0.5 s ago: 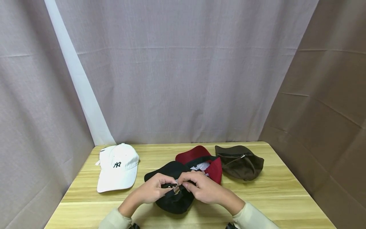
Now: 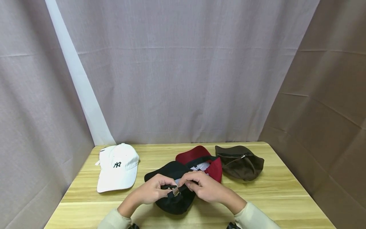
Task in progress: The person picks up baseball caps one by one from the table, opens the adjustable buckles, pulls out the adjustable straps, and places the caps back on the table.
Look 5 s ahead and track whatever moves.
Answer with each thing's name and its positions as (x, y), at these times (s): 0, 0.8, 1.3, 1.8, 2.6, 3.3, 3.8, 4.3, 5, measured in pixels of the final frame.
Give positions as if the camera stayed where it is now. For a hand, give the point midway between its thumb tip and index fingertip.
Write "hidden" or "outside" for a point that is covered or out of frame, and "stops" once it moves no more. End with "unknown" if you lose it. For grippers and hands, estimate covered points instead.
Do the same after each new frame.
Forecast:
black baseball cap: (171, 187) (171, 187) (171, 187) (172, 187) (172, 186) (172, 187) (172, 187) (173, 187) (175, 180)
left hand: (181, 192) (183, 193) (182, 193) (182, 194) (180, 189) (174, 193) (168, 192) (166, 193) (167, 179)
right hand: (188, 185) (187, 188) (187, 186) (188, 186) (192, 179) (191, 174) (193, 172) (195, 170) (196, 169)

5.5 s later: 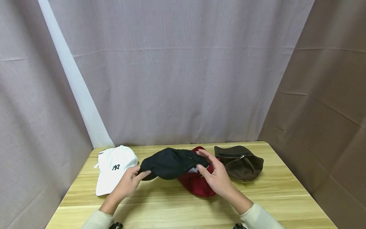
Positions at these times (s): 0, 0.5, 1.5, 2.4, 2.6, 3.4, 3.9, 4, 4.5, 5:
black baseball cap: (172, 163) (155, 163) stops
red baseball cap: (199, 172) (199, 172) (199, 172) (199, 172) (199, 172) (199, 172) (196, 172) (196, 172) (190, 178) (190, 184)
left hand: (158, 171) (152, 163) (151, 168) (153, 170) (154, 171) (167, 167) (171, 171) (174, 172) (191, 175) (196, 180)
right hand: (203, 157) (205, 159) (207, 167) (208, 168) (208, 169) (208, 171) (210, 174) (208, 173) (198, 176) (199, 176)

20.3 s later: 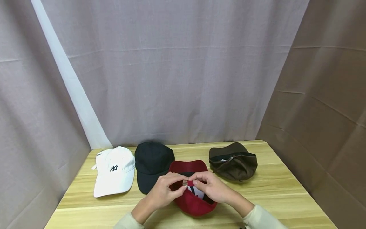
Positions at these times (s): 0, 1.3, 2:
red baseball cap: (192, 188) (191, 178) (183, 168)
left hand: (194, 183) (178, 154) (165, 142)
right hand: (196, 182) (213, 161) (205, 175)

